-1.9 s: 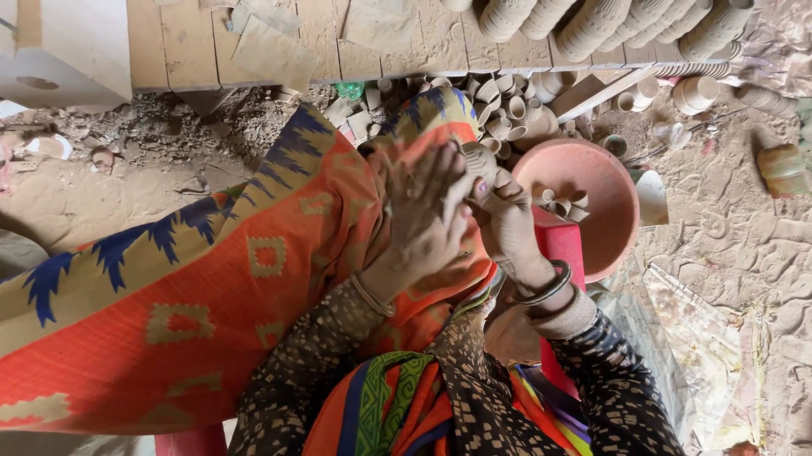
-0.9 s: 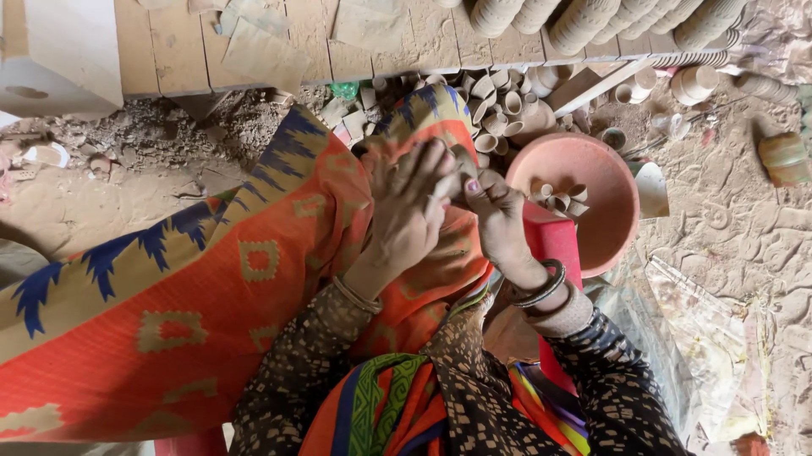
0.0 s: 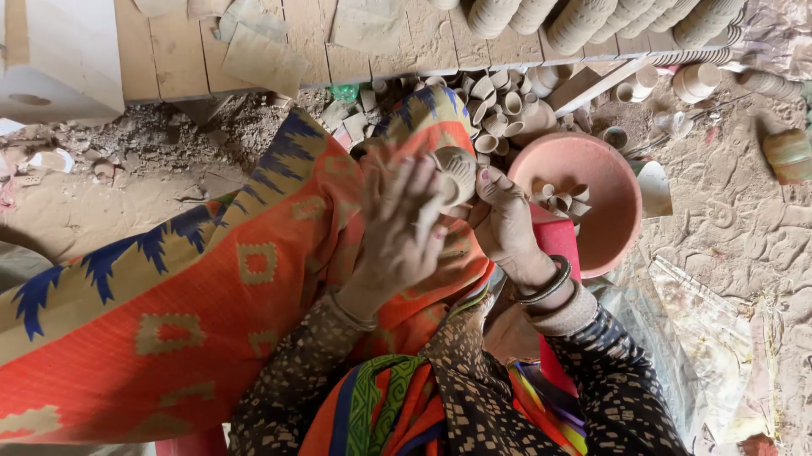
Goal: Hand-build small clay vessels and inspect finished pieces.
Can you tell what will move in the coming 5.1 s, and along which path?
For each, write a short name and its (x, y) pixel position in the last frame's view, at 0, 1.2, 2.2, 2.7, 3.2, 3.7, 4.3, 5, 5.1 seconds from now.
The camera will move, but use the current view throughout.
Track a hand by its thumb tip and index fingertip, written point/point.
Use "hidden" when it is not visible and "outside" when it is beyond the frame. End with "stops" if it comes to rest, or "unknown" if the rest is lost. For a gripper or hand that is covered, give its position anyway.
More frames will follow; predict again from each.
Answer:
small ribbed clay cup: (454, 176) (444, 180) (458, 174) (454, 172) (450, 183) (461, 173) (450, 183) (436, 193) (441, 181)
worn piece of sandpaper: (429, 209) (394, 182) (448, 186) (436, 177) (423, 197) (452, 193) (384, 158) (397, 184) (383, 178)
left hand: (431, 214)/(427, 161) (395, 200)/(394, 156) (441, 207)/(436, 170) (437, 204)/(433, 171) (418, 221)/(416, 174) (457, 218)/(454, 181) (393, 179)/(388, 142) (386, 202)/(406, 156) (369, 202)/(390, 155)
right hand: (485, 174)/(462, 167) (484, 176)/(458, 164) (468, 193)/(462, 192) (463, 192)/(456, 190) (482, 174)/(453, 163) (486, 173)/(467, 169) (486, 174)/(460, 163) (445, 227)/(439, 204) (450, 219)/(446, 195)

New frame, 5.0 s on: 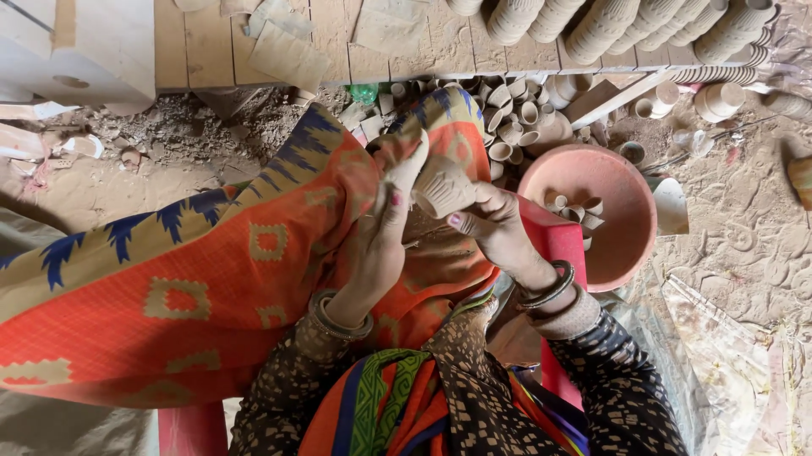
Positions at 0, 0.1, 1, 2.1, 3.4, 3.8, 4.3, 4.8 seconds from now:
small ribbed clay cup: (444, 186) (449, 175) hidden (445, 189) hidden hidden (448, 186) (430, 208)
worn piece of sandpaper: (407, 171) (393, 165) (437, 184) (405, 181) (395, 207) (447, 196) (410, 184) (408, 218)
left hand: (396, 186)/(417, 146) (380, 186)/(402, 145) (444, 204)/(447, 171) (400, 203)/(406, 152) (442, 219)/(437, 175) (447, 217)/(446, 173) (392, 192)/(404, 161) (407, 186)/(408, 142)
right hand: (451, 220)/(446, 197) (457, 212)/(454, 189) (452, 218)/(445, 209) (458, 216)/(453, 200) (453, 224)/(445, 209) (453, 227)/(446, 214) (455, 216)/(453, 192) (434, 228)/(429, 215)

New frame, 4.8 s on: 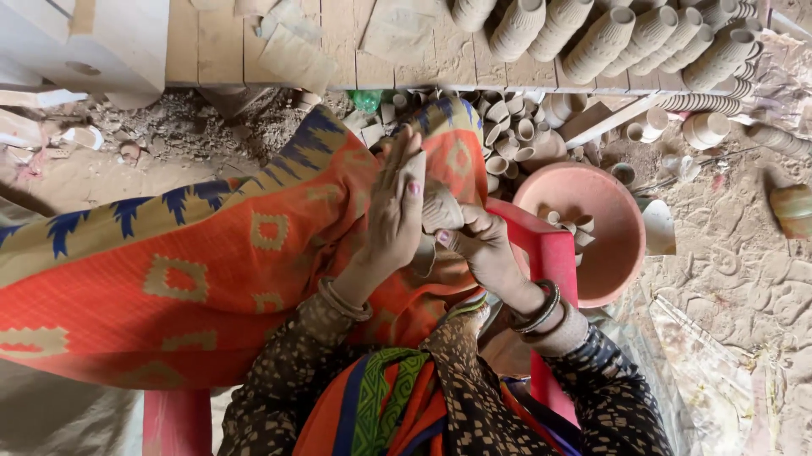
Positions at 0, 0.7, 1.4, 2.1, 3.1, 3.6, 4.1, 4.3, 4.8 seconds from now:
small ribbed clay cup: (439, 209) (445, 208) (446, 209) (499, 219) (446, 231) (446, 228) (447, 224) (450, 224) (458, 223)
worn piece of sandpaper: (419, 215) (410, 196) (430, 211) (444, 217) (434, 224) (444, 245) (482, 252) (479, 252) (472, 253)
left hand: (420, 184)/(424, 141) (412, 163)/(418, 133) (412, 194)/(419, 150) (448, 271)/(453, 194) (456, 232)/(464, 188) (507, 263)/(509, 203) (513, 251)/(506, 190) (524, 238)/(513, 182) (457, 214)/(476, 181)
right hand: (442, 229)/(438, 215) (465, 213)/(456, 198) (476, 193)/(463, 186) (506, 171)/(467, 195) (453, 213)/(446, 221) (452, 269)/(434, 241) (458, 217)/(456, 204) (455, 224)/(444, 209) (455, 230)/(465, 207)

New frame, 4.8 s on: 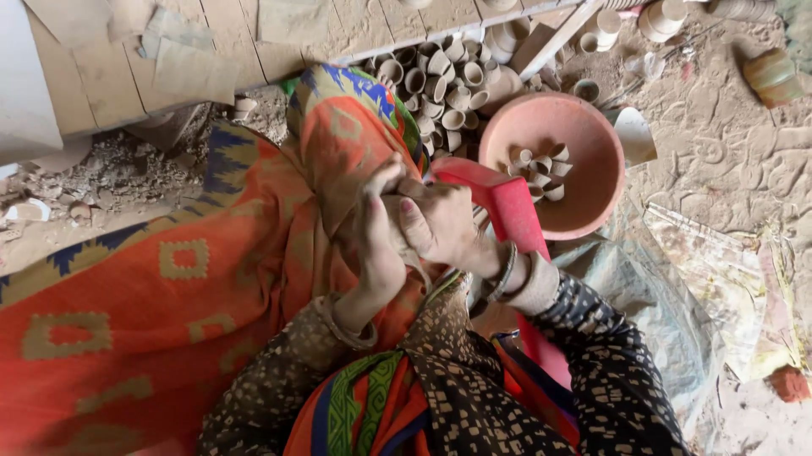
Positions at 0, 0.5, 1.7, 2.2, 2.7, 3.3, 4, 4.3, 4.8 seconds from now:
small ribbed clay cup: (395, 215) hidden hidden (412, 233) (399, 250) (401, 251) (382, 255) stops
worn piece of sandpaper: (403, 247) (354, 255) (395, 228) (395, 228) (384, 260) (377, 270) (379, 283) stops
left hand: (372, 213)/(389, 171) (397, 234)/(392, 177) (400, 274)/(422, 215) (390, 258)/(398, 207) (368, 243)/(376, 207) (391, 269)/(388, 244) (349, 239)/(366, 199) (413, 277)/(404, 227) (360, 208)/(386, 184)
right hand: (394, 223)/(398, 197) (393, 238)/(381, 213) (407, 227)/(396, 207) (406, 203)/(382, 225) (391, 230)/(379, 230) (393, 244)/(378, 234) (384, 233)/(384, 235) (391, 243)/(377, 240) (386, 242)/(381, 228)

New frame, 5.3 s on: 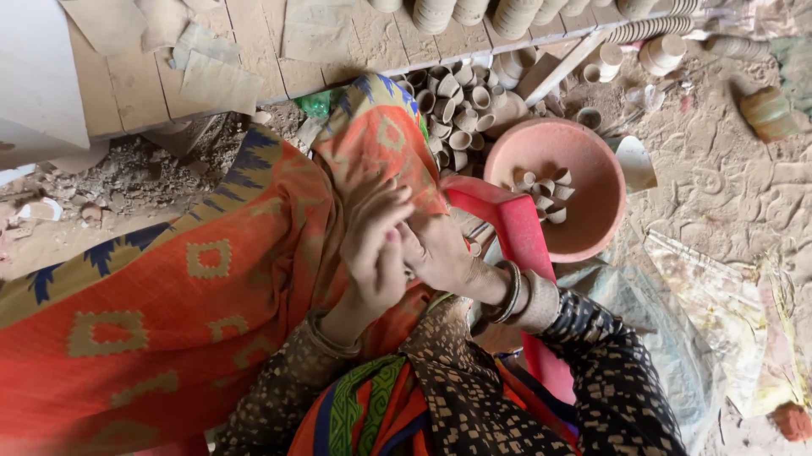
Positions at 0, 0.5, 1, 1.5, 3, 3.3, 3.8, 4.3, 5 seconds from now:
small ribbed clay cup: (391, 257) (389, 261) (386, 265) hidden (412, 228) (408, 251) (405, 245) (431, 202) (423, 210)
worn piece of sandpaper: (388, 285) (388, 295) (388, 305) (349, 233) (373, 262) (358, 259) (327, 252) (403, 188) (415, 209)
left hand: (395, 232)/(407, 206) (402, 250)/(410, 208) (379, 228)/(402, 207) (419, 245)/(431, 224) (351, 204)/(357, 179) (400, 240)/(403, 214) (426, 244)/(412, 219) (427, 242)/(433, 207) (428, 242)/(432, 213)
right hand: (396, 231)/(393, 227) (395, 243)/(395, 247) (386, 255)/(390, 237) (385, 251)/(386, 241) (418, 222)/(403, 215) (401, 218)/(379, 223) (386, 259)/(380, 243) (435, 178)/(405, 190) (431, 184)/(411, 188)

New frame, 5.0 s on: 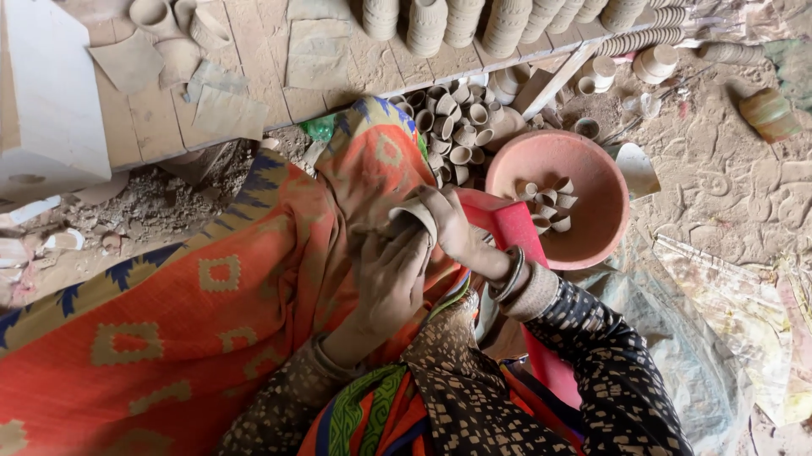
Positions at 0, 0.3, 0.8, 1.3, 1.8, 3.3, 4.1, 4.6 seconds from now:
small ribbed clay cup: (420, 222) (407, 215) (410, 229) (409, 228) (412, 229) (413, 235) (407, 243) (412, 243)
worn piece of sandpaper: (409, 220) (389, 229) (393, 233) (384, 230) (353, 231) (405, 242) (400, 251) (389, 260)
left hand: (423, 252)/(424, 224) (404, 247)/(408, 246) (412, 257)/(411, 244) (413, 254)/(413, 244) (414, 261)/(415, 245) (406, 261)/(405, 266) (412, 270)/(412, 259) (406, 267)/(403, 280)
right hand: (425, 196)/(408, 201) (410, 197)/(401, 207) (417, 205)/(407, 218) (408, 216)/(399, 216) (411, 227)/(402, 225) (414, 210)/(408, 228) (402, 221)/(393, 227) (419, 225)/(396, 234)

